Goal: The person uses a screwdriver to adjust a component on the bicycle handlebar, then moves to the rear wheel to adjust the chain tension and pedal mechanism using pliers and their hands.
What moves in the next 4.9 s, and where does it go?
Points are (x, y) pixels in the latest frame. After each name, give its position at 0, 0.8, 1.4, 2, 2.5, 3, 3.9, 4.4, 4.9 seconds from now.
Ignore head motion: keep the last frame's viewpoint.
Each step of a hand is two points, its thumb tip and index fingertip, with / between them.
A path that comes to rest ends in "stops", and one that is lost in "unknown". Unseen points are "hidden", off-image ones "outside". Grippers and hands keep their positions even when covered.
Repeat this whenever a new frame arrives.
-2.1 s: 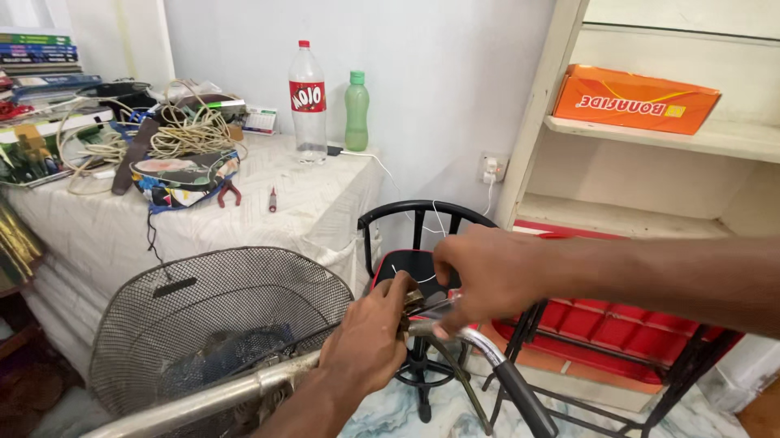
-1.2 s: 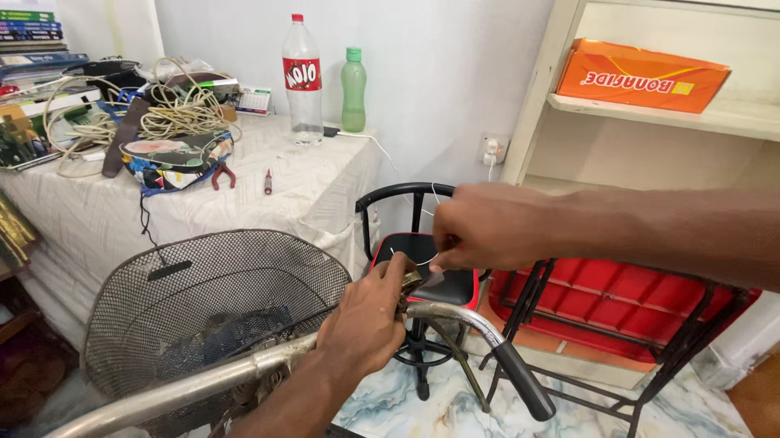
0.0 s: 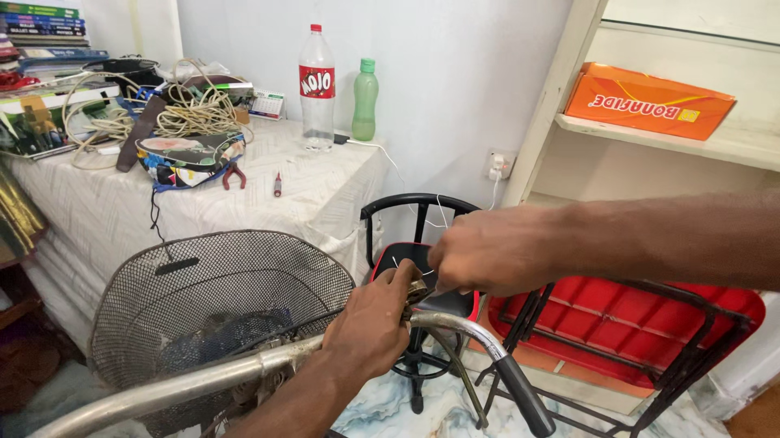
red-handled screwdriver: (441, 283) (442, 285) (463, 281) (457, 268) (450, 290) (463, 272) (458, 274) (458, 266) (463, 265)
left hand: (398, 320)/(411, 276) (398, 318)/(413, 276) (405, 315)/(412, 269) (407, 318)/(425, 276) (407, 321)/(423, 275) (411, 317)/(423, 273) (411, 318)/(424, 272) (413, 311)/(424, 271) (408, 318)/(422, 276)
right hand: (471, 287)/(455, 288) (486, 287)/(478, 286) (480, 302)/(460, 272) (447, 259)/(458, 263) (470, 294)/(466, 283) (468, 296)/(439, 278) (464, 287)/(450, 278) (469, 283)/(460, 255) (448, 267)/(473, 263)

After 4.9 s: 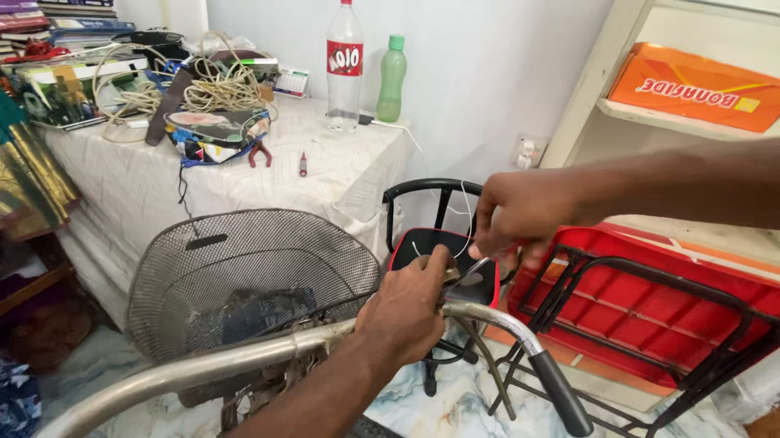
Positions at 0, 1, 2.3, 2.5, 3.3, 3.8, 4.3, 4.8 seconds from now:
red-handled screwdriver: (486, 258) (487, 257) (480, 265) (482, 262) (474, 262) (457, 276) (476, 265) (461, 270)
right hand: (471, 260)/(496, 256) (491, 278)/(461, 250) (486, 282)/(463, 269) (482, 281)/(462, 266) (477, 281)/(469, 271) (461, 277)/(480, 257) (480, 286)/(476, 271) (476, 286)/(480, 254)

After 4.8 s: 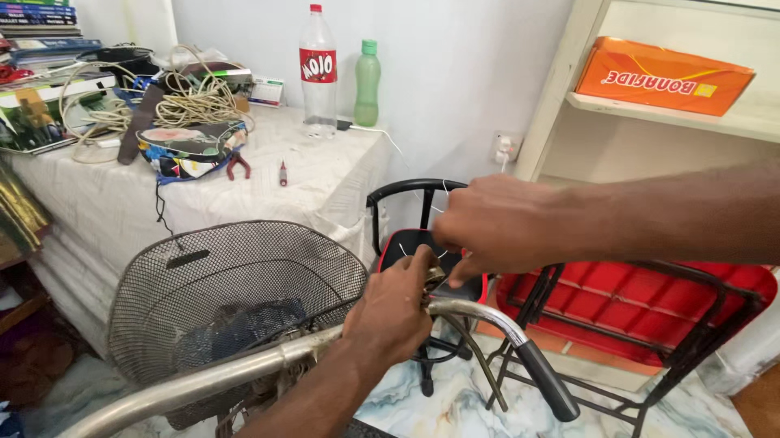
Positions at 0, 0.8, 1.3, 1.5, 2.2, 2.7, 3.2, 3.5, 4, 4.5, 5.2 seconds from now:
red-handled screwdriver: (456, 269) (457, 271) (451, 268) (455, 283) (459, 290) (476, 285) (474, 288) (483, 286) (475, 262) (496, 283) (466, 301)
left hand: (426, 305)/(435, 263) (423, 306)/(434, 265) (427, 313)/(432, 257) (430, 319)/(437, 270) (434, 318)/(459, 255) (434, 318)/(441, 282) (442, 323)/(443, 288) (437, 327)/(445, 286) (445, 321)/(452, 265) (436, 321)/(445, 286) (438, 324)/(446, 285)
right hand: (470, 284)/(475, 253) (465, 278)/(477, 253) (486, 262)/(459, 267) (498, 279)/(477, 279) (498, 287)/(490, 282) (490, 284)/(498, 285) (508, 290)/(505, 289) (475, 293)/(481, 297) (488, 274)/(469, 267) (491, 270)/(494, 283) (515, 313)/(517, 309)

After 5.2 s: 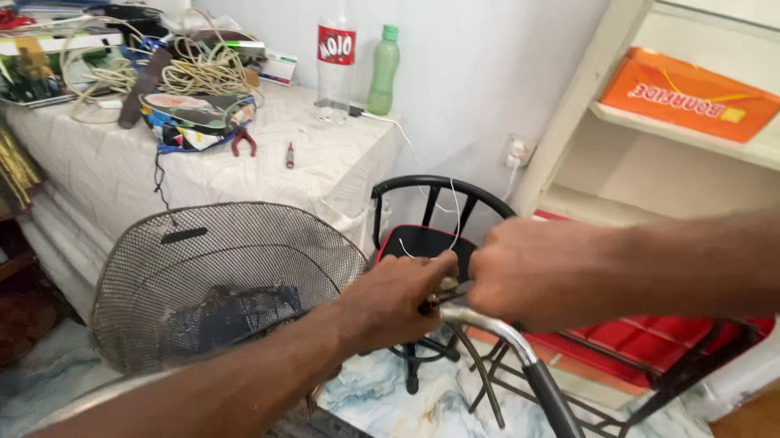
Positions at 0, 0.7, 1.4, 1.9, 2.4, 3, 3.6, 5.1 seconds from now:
red-handled screwdriver: (469, 291) (477, 275) (492, 277) (486, 280) (489, 282) (487, 270) (471, 262) (478, 265)
right hand: (518, 303)/(519, 299) (472, 278)/(487, 270) (498, 283)/(485, 275) (486, 281)/(485, 284) (500, 297)/(488, 287) (484, 272)/(486, 281) (467, 260)/(467, 249) (469, 279)/(471, 267)

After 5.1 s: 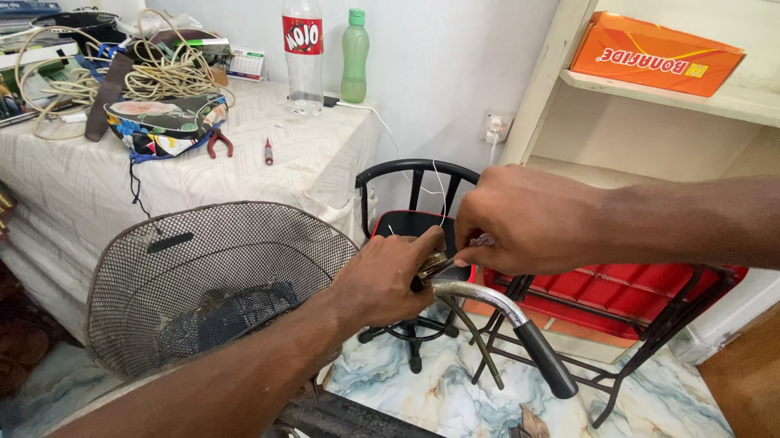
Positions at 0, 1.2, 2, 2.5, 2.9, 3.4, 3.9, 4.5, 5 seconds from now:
red-handled screwdriver: (469, 249) (469, 263) (465, 269) (460, 270) (458, 276) (483, 275) (468, 276) (485, 276) (480, 275)
left hand: (438, 293)/(435, 253) (428, 294)/(434, 258) (431, 293)/(436, 253) (423, 292)/(438, 252) (418, 298)/(444, 256) (416, 292)/(429, 251) (414, 285)/(425, 245) (412, 283)/(424, 245) (409, 278)/(424, 235)
right hand: (461, 263)/(462, 251) (479, 268)/(483, 273) (464, 274)/(470, 273) (461, 273)/(474, 271) (461, 278)/(478, 282) (472, 265)/(482, 283) (471, 289)/(478, 283) (479, 290)/(457, 270) (477, 285)/(463, 271)

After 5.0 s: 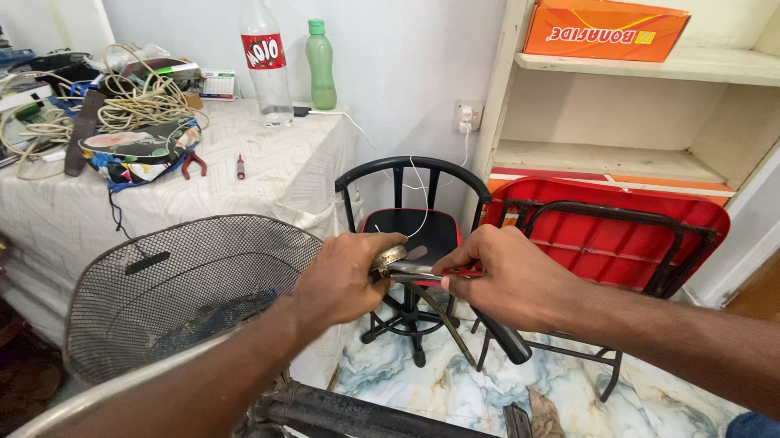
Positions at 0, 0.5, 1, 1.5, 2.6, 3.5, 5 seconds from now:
red-handled screwdriver: (448, 275) (451, 272) (444, 272) (440, 275) (438, 264) (441, 280) (473, 376)
left hand: (388, 281)/(402, 240) (391, 276)/(404, 232) (387, 279)/(397, 238) (389, 286)/(397, 245) (381, 294)/(400, 258) (393, 290)/(409, 256) (351, 271)/(351, 217)
right hand: (445, 284)/(435, 272) (446, 279)/(436, 268) (439, 279)/(434, 271) (439, 279)/(431, 270) (421, 259)/(429, 274) (443, 289)/(443, 284) (451, 356)/(446, 366)

